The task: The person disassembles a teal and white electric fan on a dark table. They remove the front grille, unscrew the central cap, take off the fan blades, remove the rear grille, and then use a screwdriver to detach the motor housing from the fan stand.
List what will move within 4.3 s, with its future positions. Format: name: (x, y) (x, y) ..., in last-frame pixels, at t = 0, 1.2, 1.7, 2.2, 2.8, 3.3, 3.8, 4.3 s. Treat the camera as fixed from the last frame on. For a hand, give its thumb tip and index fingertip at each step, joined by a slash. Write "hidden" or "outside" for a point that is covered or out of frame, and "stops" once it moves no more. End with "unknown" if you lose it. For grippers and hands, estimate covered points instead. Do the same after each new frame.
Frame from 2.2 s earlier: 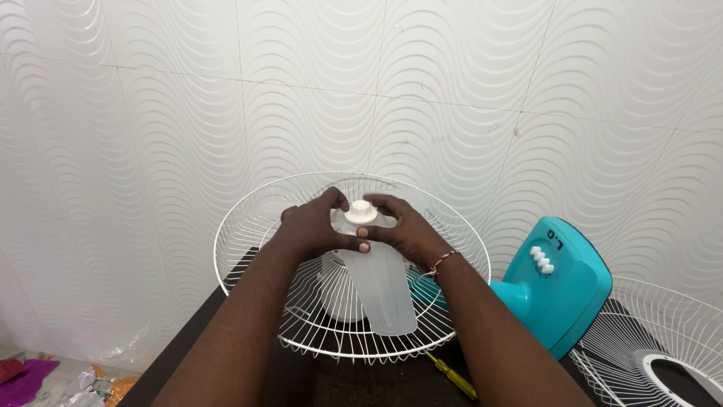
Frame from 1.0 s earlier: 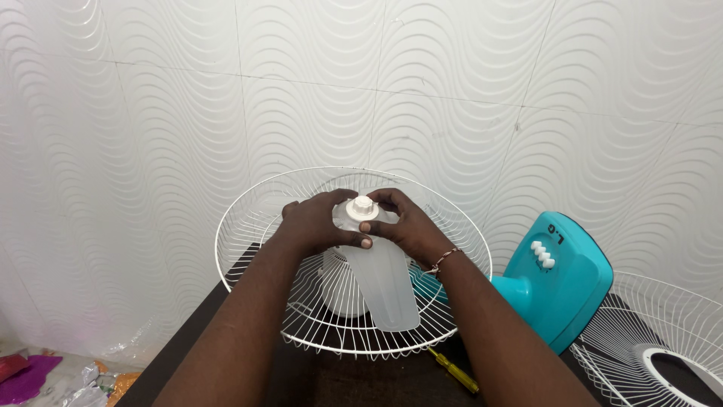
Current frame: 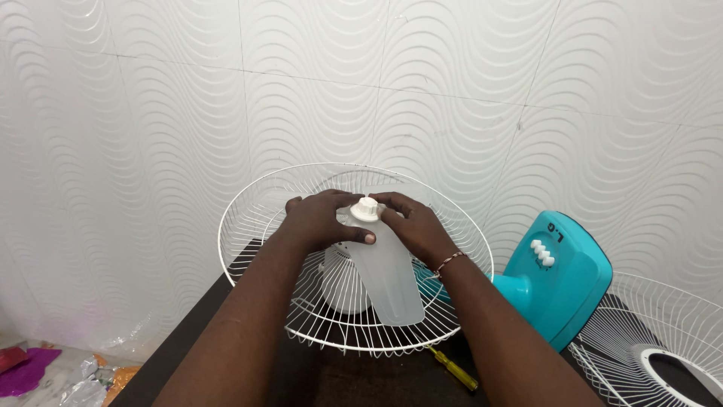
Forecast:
white blade cap: (366, 209) (401, 201) (527, 214) outside (642, 366) (626, 392) stops
translucent three-blade fan propeller: (360, 222) (367, 214) (365, 218) (365, 218) (365, 218) (365, 218) (365, 218) (393, 231)
left hand: (373, 248)/(357, 202) (374, 243)/(361, 201) (469, 257)/(457, 203) (595, 293)/(615, 244) (607, 378)/(621, 373) (607, 391)/(615, 383) (605, 348)/(591, 336) (432, 244)/(407, 214)
right hand: (378, 211)/(371, 199) (388, 209)/(400, 179) (471, 209)/(489, 178) (627, 243)/(667, 224) (600, 358)/(606, 348) (589, 358)/(595, 348) (645, 262)/(657, 278) (444, 251)/(461, 220)

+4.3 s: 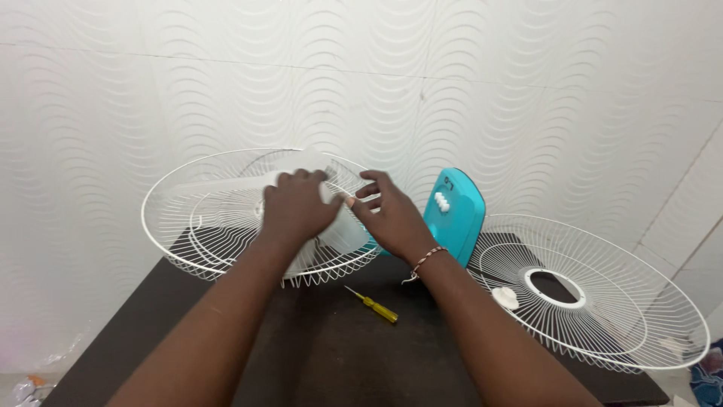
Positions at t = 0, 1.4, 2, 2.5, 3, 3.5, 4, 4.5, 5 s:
translucent three-blade fan propeller: (307, 191) (290, 185) (294, 187) (290, 184) (282, 179) (283, 180) (278, 177) stops
left hand: (343, 199)/(322, 177) (274, 191)/(283, 174) (279, 188)/(287, 173) (272, 192)/(277, 178) (257, 203)/(243, 174) (259, 203)/(242, 177) (263, 201)/(245, 183) stops
right hand: (346, 201)/(363, 176) (331, 236)/(330, 194) (323, 226)/(325, 186) (328, 223)/(343, 175) (331, 217)/(362, 180) (341, 218)/(353, 172) (308, 207)/(288, 172) (311, 200)/(303, 194) (307, 205)/(291, 193)

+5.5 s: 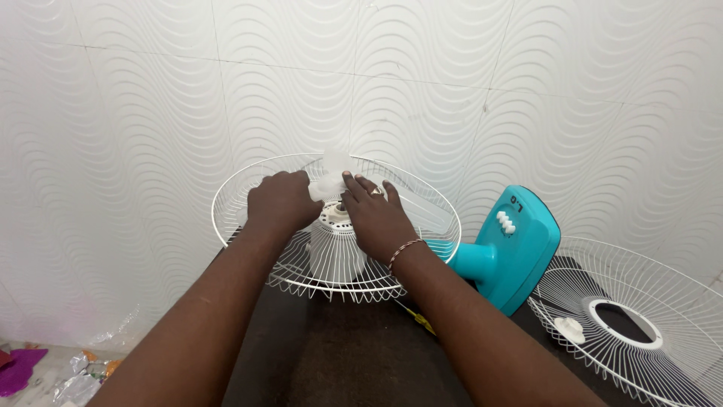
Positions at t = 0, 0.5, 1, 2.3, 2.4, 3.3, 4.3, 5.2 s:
translucent three-blade fan propeller: (332, 187) (332, 188) (334, 180) (495, 136) (519, 145) (667, 234) (613, 309) (614, 312)
left hand: (320, 206)/(303, 191) (321, 209)/(304, 191) (337, 211)/(302, 180) (483, 197)/(469, 149) (506, 206)/(495, 155) (622, 281)/(650, 245) (579, 329)/(588, 313) (607, 293)/(617, 284)
right hand: (366, 218)/(345, 196) (366, 216)/(346, 201) (370, 212)/(350, 195) (511, 177)/(517, 156) (532, 184)/(539, 165) (674, 268)/(690, 250) (636, 353)/(629, 324) (633, 273)/(631, 273)

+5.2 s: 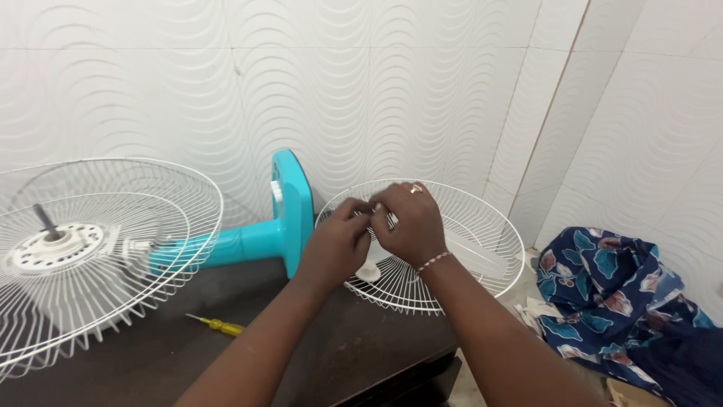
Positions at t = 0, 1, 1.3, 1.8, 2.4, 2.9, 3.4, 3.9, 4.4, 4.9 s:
white grille lock nut: (58, 241) (58, 241) (58, 241) (73, 237) (83, 234) (87, 230) (83, 230) stops
left hand: (367, 232)/(373, 220) (94, 206)/(108, 199) (68, 238)/(32, 212) (89, 272)/(88, 228) (92, 273)/(64, 244) (91, 273)/(72, 248) (93, 272)/(71, 206) (86, 275)/(92, 216) (86, 270)/(88, 216) (84, 272)/(65, 237)
right hand: (379, 207)/(378, 207) (163, 217)/(152, 201) (113, 260)/(115, 237) (94, 250)/(105, 224) (107, 236)/(105, 221) (116, 226)/(107, 216) (110, 226)/(114, 218) (54, 246)/(112, 223) (52, 243)/(110, 224) (111, 223)/(116, 202)

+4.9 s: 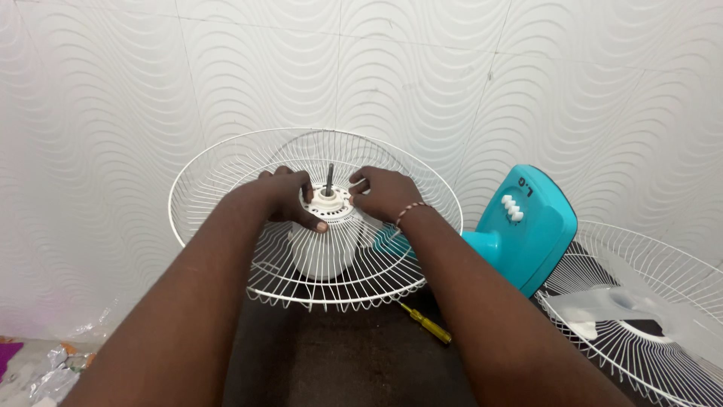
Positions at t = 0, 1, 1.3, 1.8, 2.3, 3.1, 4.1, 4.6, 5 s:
left hand: (323, 236)/(307, 201) (326, 239)/(316, 191) (324, 236)/(306, 200) (324, 237)/(319, 186) (324, 237)/(307, 195) (323, 238)/(316, 188) (326, 236)/(309, 190) (325, 237)/(312, 182) (326, 236)/(312, 178)
right hand: (350, 200)/(352, 182) (346, 207)/(349, 194) (339, 207)/(343, 192) (315, 212)/(350, 196) (341, 208)/(347, 185) (328, 208)/(346, 195) (335, 209)/(347, 191) (336, 208)/(349, 196) (328, 208)/(350, 196)

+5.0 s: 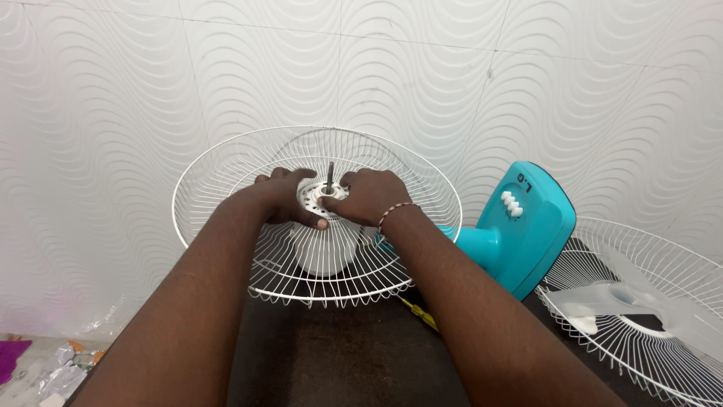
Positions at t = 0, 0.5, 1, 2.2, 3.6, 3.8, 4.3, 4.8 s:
left hand: (326, 234)/(312, 175) (326, 234)/(309, 191) (325, 234)/(314, 178) (328, 235)/(309, 187) (326, 234)/(309, 182) (324, 236)/(314, 182) (325, 235)/(305, 182) (323, 237)/(314, 187)

